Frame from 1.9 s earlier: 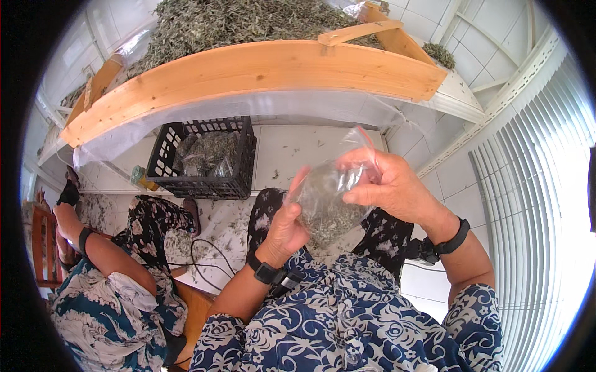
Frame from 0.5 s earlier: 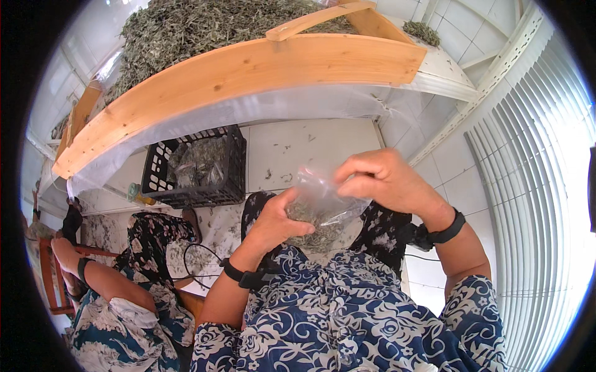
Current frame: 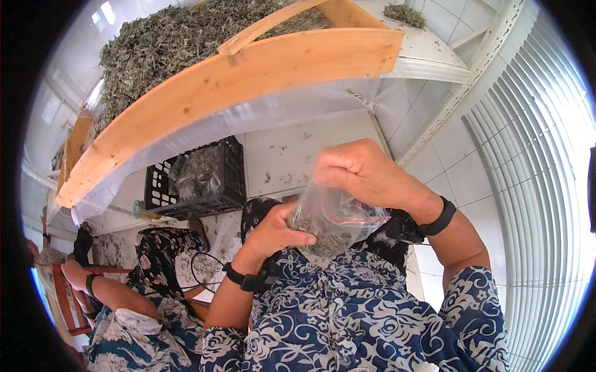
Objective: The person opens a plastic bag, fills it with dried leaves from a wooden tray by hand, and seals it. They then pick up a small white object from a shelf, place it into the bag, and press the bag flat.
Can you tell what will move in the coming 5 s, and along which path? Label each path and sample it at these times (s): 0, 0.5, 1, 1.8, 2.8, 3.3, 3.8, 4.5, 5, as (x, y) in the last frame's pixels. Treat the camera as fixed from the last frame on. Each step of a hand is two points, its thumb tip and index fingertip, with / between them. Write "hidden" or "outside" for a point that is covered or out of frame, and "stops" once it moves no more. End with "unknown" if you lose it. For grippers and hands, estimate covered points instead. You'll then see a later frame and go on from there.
clear zip bag with red seal: (333, 219) (258, 218) (240, 211) hidden (318, 189) (308, 181) (298, 212) (331, 219) (319, 222)
left hand: (317, 240)/(319, 210) (253, 230)/(250, 214) (240, 230)/(243, 219) (244, 225)/(242, 214) (303, 196)/(302, 190) (317, 194)/(316, 188) (290, 206)/(291, 203) (327, 236)/(318, 218) (317, 241)/(309, 224)
right hand: (323, 173)/(323, 170) (365, 189)/(370, 182) (373, 193)/(380, 193) (383, 216)/(386, 205) (375, 212)/(379, 201) (378, 210)/(382, 199) (377, 211)/(382, 201) (400, 195)/(397, 194) (525, 362)/(547, 337)

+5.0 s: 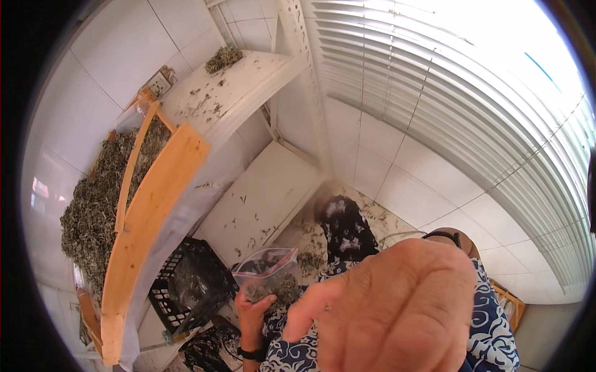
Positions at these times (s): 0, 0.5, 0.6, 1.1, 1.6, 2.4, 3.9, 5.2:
clear zip bag with red seal: (267, 276) (264, 275) (264, 274) (257, 270) (264, 264) (251, 252) (258, 261) (249, 257)
small crumpled white tissue: hidden (335, 158) (344, 155) (398, 151) (425, 169) (340, 157) hidden (254, 73)
left hand: (274, 291)/(262, 282) (272, 288)/(261, 276) (271, 287)/(260, 276) (266, 285)/(254, 273) (266, 281)/(256, 266) (259, 273)/(244, 255) (264, 277)/(252, 265) (252, 278)/(234, 264)
right hand: outside (352, 162)/(345, 162) (357, 160)/(350, 158) (405, 154)/(400, 145) (435, 170)/(431, 163) (358, 160)/(358, 156) (283, 48)/(285, 49) (211, 172)/(211, 158)

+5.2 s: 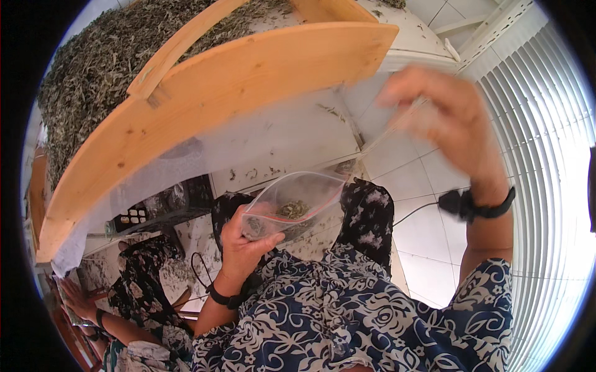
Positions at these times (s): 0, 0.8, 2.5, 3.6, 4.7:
clear zip bag with red seal: (292, 206) (313, 222) (278, 217) (314, 235) (324, 234)
small clump of dried leaves: hidden hidden (385, 1) (323, 232) hidden
left hand: (282, 232)/(267, 206) (291, 233)/(272, 196) (259, 219)/(257, 217) (290, 231)/(289, 230) (306, 228)/(304, 228)
right hand: (398, 108)/(390, 88) (339, 187)/(348, 185) (389, 1)/outside (330, 241)/(328, 220) (339, 240)/(337, 235)

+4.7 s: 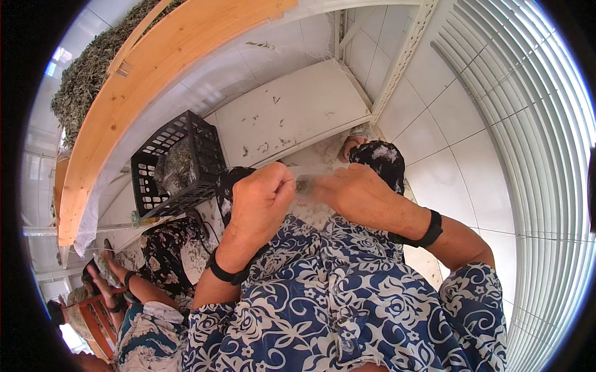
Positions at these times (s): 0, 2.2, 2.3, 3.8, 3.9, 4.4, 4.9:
clear zip bag with red seal: (307, 189) (323, 194) (322, 194) (284, 188) (283, 188) (281, 202) (299, 179)
larger clump of dried leaves: outside outside outside (283, 174) (285, 180) (291, 203) hidden
left hand: (287, 183)/(285, 182) (305, 204)/(311, 183) (304, 204)/(310, 183) (274, 205)/(265, 175) (276, 209)/(267, 179) (293, 216)/(284, 185) (290, 211)/(281, 174)
right hand: (331, 198)/(329, 193) (342, 23)/(341, 14) outside (295, 174)/(270, 146) (294, 190)/(277, 156) (295, 206)/(280, 192) (321, 204)/(303, 176)

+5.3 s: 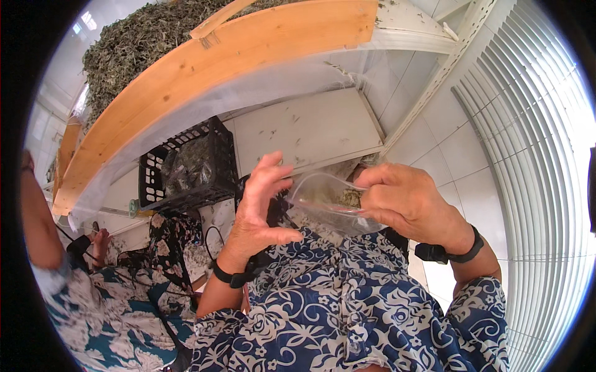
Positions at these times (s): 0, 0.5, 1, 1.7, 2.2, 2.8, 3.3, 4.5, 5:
clear zip bag with red seal: (333, 205) (344, 216) (345, 220) (327, 216) (329, 206) (317, 211) (331, 204) (340, 203) (338, 191)
left hand: (303, 237)/(279, 163) (314, 231)/(303, 217) (318, 224)/(302, 211) (329, 211)/(315, 205) (308, 180)/(297, 180) (319, 174)/(310, 178) (327, 219)/(329, 172) (302, 191)/(307, 186) (292, 186)/(291, 188)
right hand: (365, 211)/(370, 206) (383, 225)/(394, 212) (379, 233)/(389, 215) (353, 234)/(335, 206) (367, 208)/(365, 195) (359, 213)/(354, 199) (363, 205)/(361, 197) (376, 188)/(378, 186) (370, 169)/(367, 169)

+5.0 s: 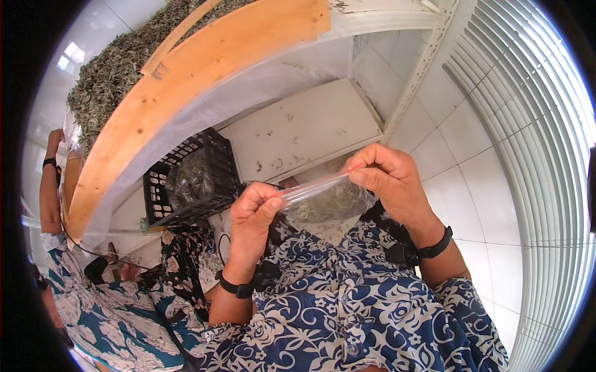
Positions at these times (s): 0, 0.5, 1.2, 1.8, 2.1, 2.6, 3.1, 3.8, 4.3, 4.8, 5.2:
clear zip bag with red seal: (324, 197) (312, 185) (324, 193) (330, 183) (327, 186) (310, 196) (293, 212) (285, 195) (290, 197) (285, 181) (303, 179)
left hand: (278, 195)/(278, 198) (313, 188)/(307, 166) (323, 186)/(320, 184) (288, 189)/(281, 188) (275, 181)/(270, 178) (270, 178)/(268, 173) (280, 196)/(281, 184) (251, 183)/(255, 181) (233, 181)/(234, 180) (210, 169)/(214, 162) (232, 166)/(233, 165)
right hand: (355, 172)/(353, 172) (337, 173)/(335, 172) (337, 177)/(334, 175) (366, 156)/(362, 157) (378, 149)/(372, 149) (363, 162)/(363, 147) (303, 191)/(307, 191) (318, 172)/(320, 168) (345, 162)/(347, 161) (363, 147)/(355, 143) (344, 142)/(334, 146)

